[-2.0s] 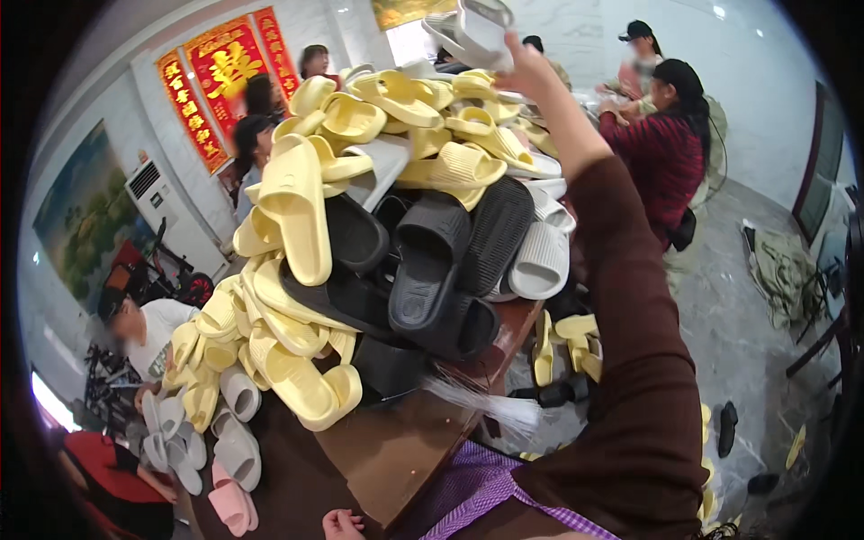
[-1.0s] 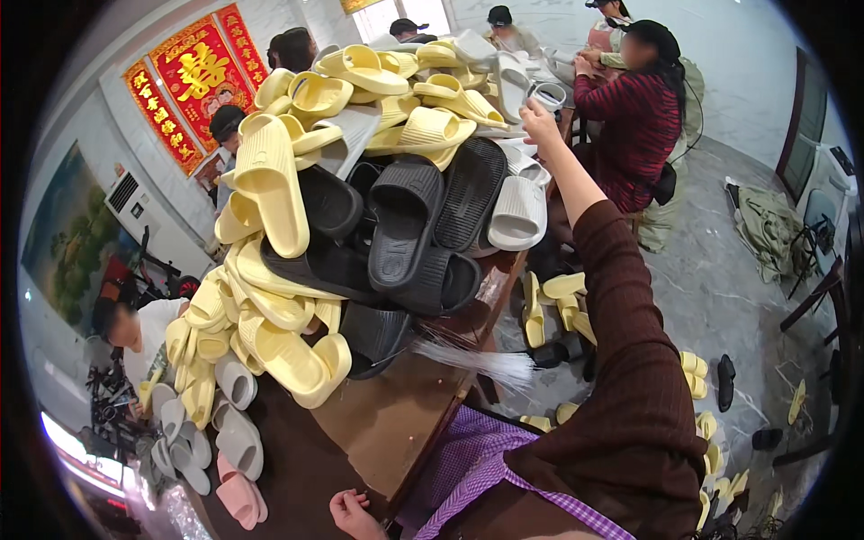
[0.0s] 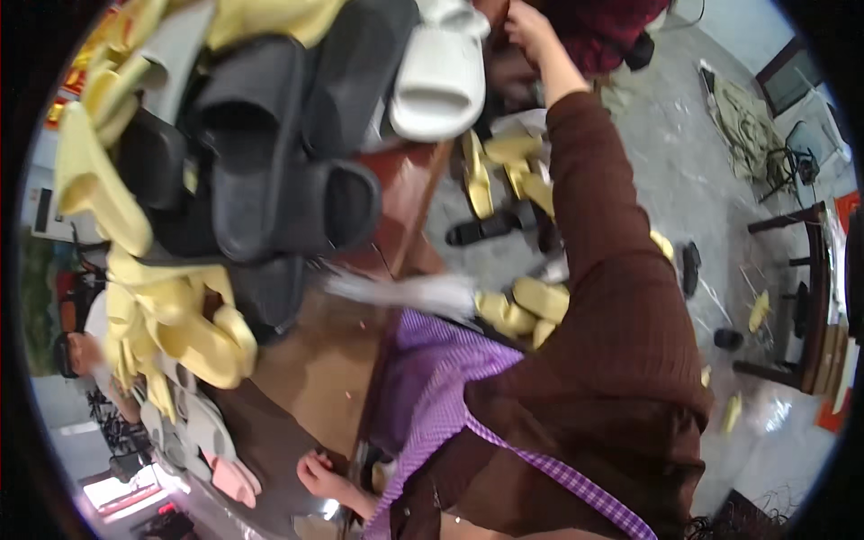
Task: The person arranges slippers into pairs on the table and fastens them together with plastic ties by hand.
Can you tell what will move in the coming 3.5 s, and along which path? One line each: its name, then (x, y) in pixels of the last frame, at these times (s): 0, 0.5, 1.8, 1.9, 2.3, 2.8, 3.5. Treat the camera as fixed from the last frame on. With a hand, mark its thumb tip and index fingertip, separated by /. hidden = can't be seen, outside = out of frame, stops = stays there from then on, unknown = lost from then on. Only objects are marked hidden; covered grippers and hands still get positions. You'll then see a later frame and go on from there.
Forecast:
gray ribbed slipper: (207, 427) (207, 427) (207, 427) (207, 427) (207, 417) (223, 462) (306, 478)
left hand: (306, 458)/(309, 456) (305, 467)/(305, 464) (248, 453)/(250, 443) (240, 442)/(243, 432) (232, 432)/(228, 425) (285, 489)/(273, 476) (297, 523)/(292, 510)
right hand: (507, 9)/(504, 4) (562, 290)/(565, 297) (327, 416)/(323, 418) (328, 422)/(324, 422) (330, 423)/(324, 424) (321, 425)/(313, 424) (249, 429)/(237, 420)

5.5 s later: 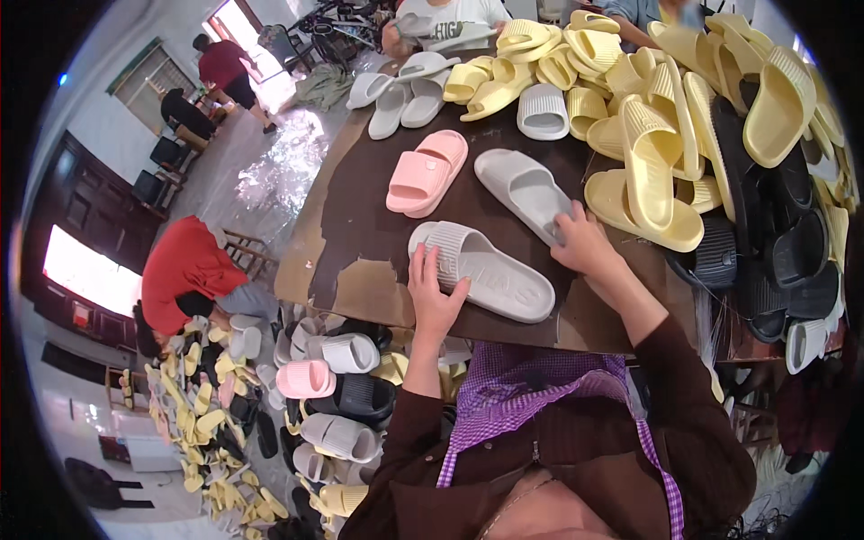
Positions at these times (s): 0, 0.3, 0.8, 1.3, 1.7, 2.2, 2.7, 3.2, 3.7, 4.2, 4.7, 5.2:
gray ribbed slipper: (527, 196) (531, 218) (537, 232) stops
thin clear plastic tie: hidden hidden hidden hidden hidden hidden (673, 306) (669, 312) (657, 299) (656, 294) hidden hidden
left hand: (462, 280)/(433, 247) (454, 266)/(441, 234) (460, 268)/(445, 242) (484, 272)/(476, 244) (491, 291)/(483, 263) (525, 298)/(523, 268) (609, 315)/(620, 292) (659, 322)/(669, 313) (637, 298)/(639, 298) (622, 271)/(627, 275) (558, 226)/(562, 230) (458, 213)/(459, 226)
right hand: (557, 244)/(557, 218) (572, 277)/(575, 251) (623, 320)/(629, 306) (679, 309)/(689, 294) (683, 301)/(690, 299) (684, 297)/(689, 298) (673, 315)/(676, 313) (668, 326)/(673, 320) (675, 312)/(680, 296) (682, 320)/(687, 300) (677, 326)/(687, 298) (692, 313)/(691, 295)

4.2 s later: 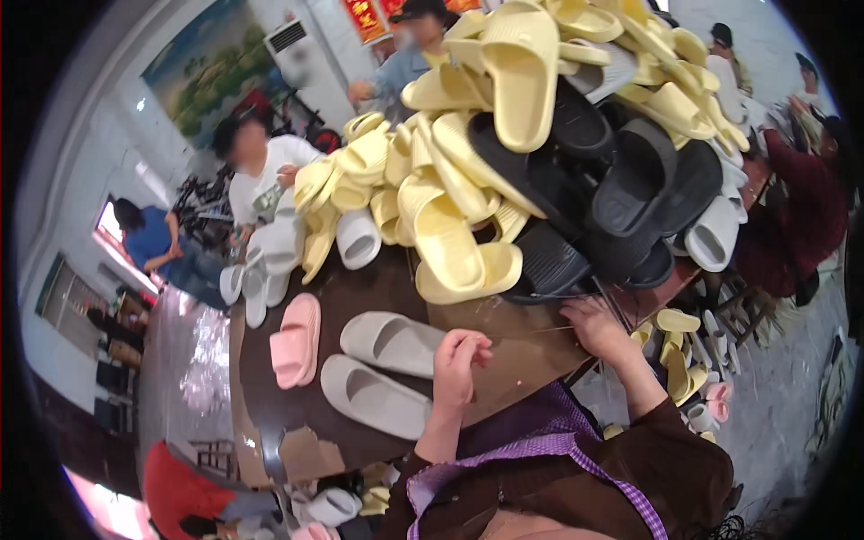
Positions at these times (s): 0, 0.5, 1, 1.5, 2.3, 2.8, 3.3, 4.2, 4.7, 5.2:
thin clear plastic tie: (520, 335) hidden hidden hidden (397, 393) (404, 400) (438, 395) (412, 375) (390, 360) (390, 363)
left hand: (474, 340)/(480, 340) (393, 343)/(396, 345) (319, 375)/(324, 384) (324, 397)/(329, 402) (386, 403)/(392, 401) (390, 420)/(390, 414) (430, 416)/(429, 410) (406, 405)/(404, 406) (392, 385)/(389, 382) (385, 385)/(381, 382)
right hand: (577, 326)/(568, 308) (577, 333)/(569, 305) (583, 313)/(573, 299) (582, 316)/(570, 302) (434, 389)/(413, 375) (424, 391)/(427, 381) (454, 381)/(455, 373) (427, 361)/(433, 353) (401, 349)/(408, 344) (405, 355)/(411, 350)

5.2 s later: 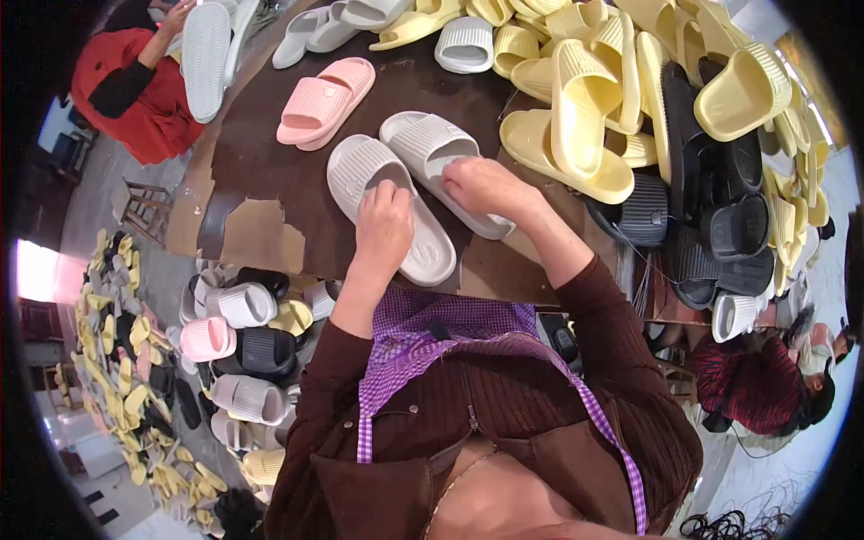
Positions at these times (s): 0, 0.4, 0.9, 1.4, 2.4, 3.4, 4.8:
gray ribbed slipper: (387, 205) (398, 214) (396, 214) (392, 206) (387, 202) (392, 212) (412, 235)
gray ribbed slipper: (447, 173) (456, 176) (454, 183) (488, 237) stops
thin clear plastic tie: (428, 185) (425, 186) (429, 150) (433, 113) (362, 119) (367, 136) (426, 123)
left hand: (406, 205)/(405, 199) (403, 208)/(404, 203) (402, 202)/(404, 197) (400, 188)/(399, 186) (399, 190)/(400, 180) (396, 196)/(396, 178) (408, 212)/(404, 204)
right hand: (449, 186)/(455, 185) (446, 188)/(454, 188) (449, 180)/(446, 173) (465, 117)/(461, 112) (367, 122)/(369, 121) (374, 138)/(369, 133) (427, 121)/(421, 121)

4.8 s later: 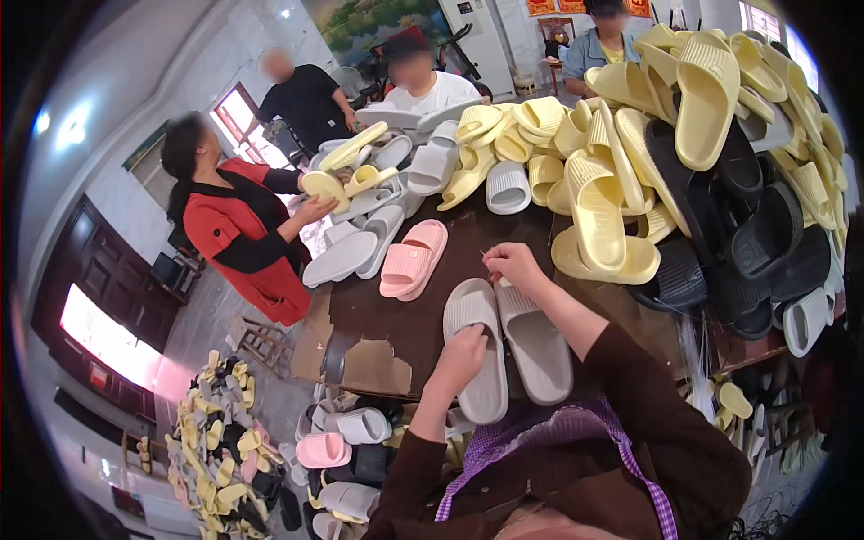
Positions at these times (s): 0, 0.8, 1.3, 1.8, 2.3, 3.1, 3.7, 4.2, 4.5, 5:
gray ribbed slipper: (475, 350) (492, 342) stops
thin clear plastic tie: (485, 265) (527, 261) (540, 253) (534, 256) (542, 258) (539, 259) (538, 260) (537, 262) (535, 260) hidden
left hand: (484, 337)/(481, 332) (509, 276)/(509, 269) (501, 266)/(507, 267) (500, 264)/(505, 263) (503, 267)/(505, 269) (503, 269)/(504, 270) (503, 270)/(504, 269) (503, 273)/(506, 273) (491, 264)/(492, 257) (433, 337)/(422, 329)
right hand: (486, 263)/(483, 263) (517, 270)/(513, 265) (520, 261)/(517, 258) (516, 267)/(512, 263) (517, 266)/(514, 262) (517, 268)/(513, 265) (516, 268)/(514, 266) (516, 271)/(514, 268) (525, 259)/(521, 253) (525, 258)/(519, 248)

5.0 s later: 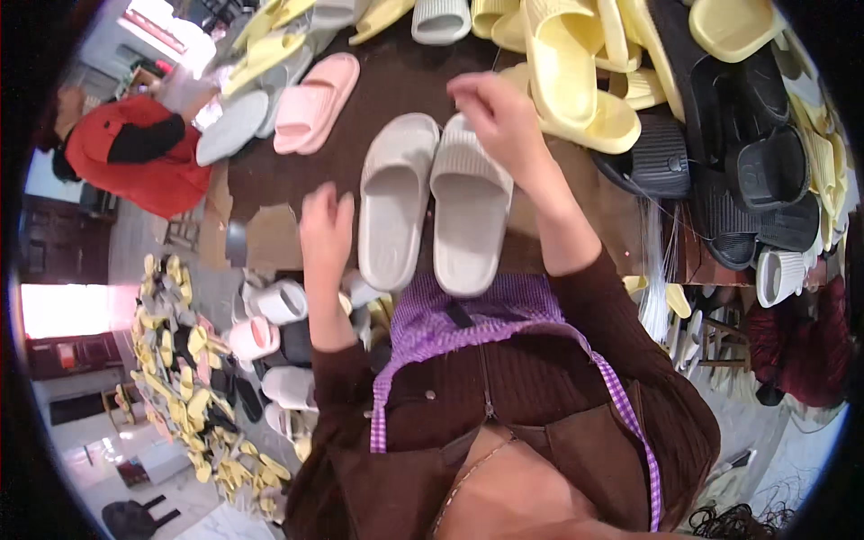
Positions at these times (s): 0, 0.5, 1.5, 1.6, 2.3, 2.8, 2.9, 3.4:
gray ribbed slipper: (397, 200) (425, 205) (413, 174) (418, 177) (430, 174) (434, 171) (439, 169) (455, 195)
gray ribbed slipper: (471, 205) (489, 205) (456, 158) (458, 159) (472, 156) (478, 145) (481, 141) (499, 149)
left hand: (344, 200)/(331, 190) (401, 272)/(396, 268) (448, 250)/(443, 235) (451, 250)/(448, 235) (440, 228)/(463, 225) (456, 227)/(462, 214) (459, 228)/(466, 215) unknown
right hand: (462, 99)/(455, 86) (518, 267)/(518, 249) (495, 216)/(499, 178) (494, 216)/(499, 177) (485, 227)/(495, 188) (491, 250)/(483, 198) (493, 242)/(488, 193) (530, 247)/(534, 206)

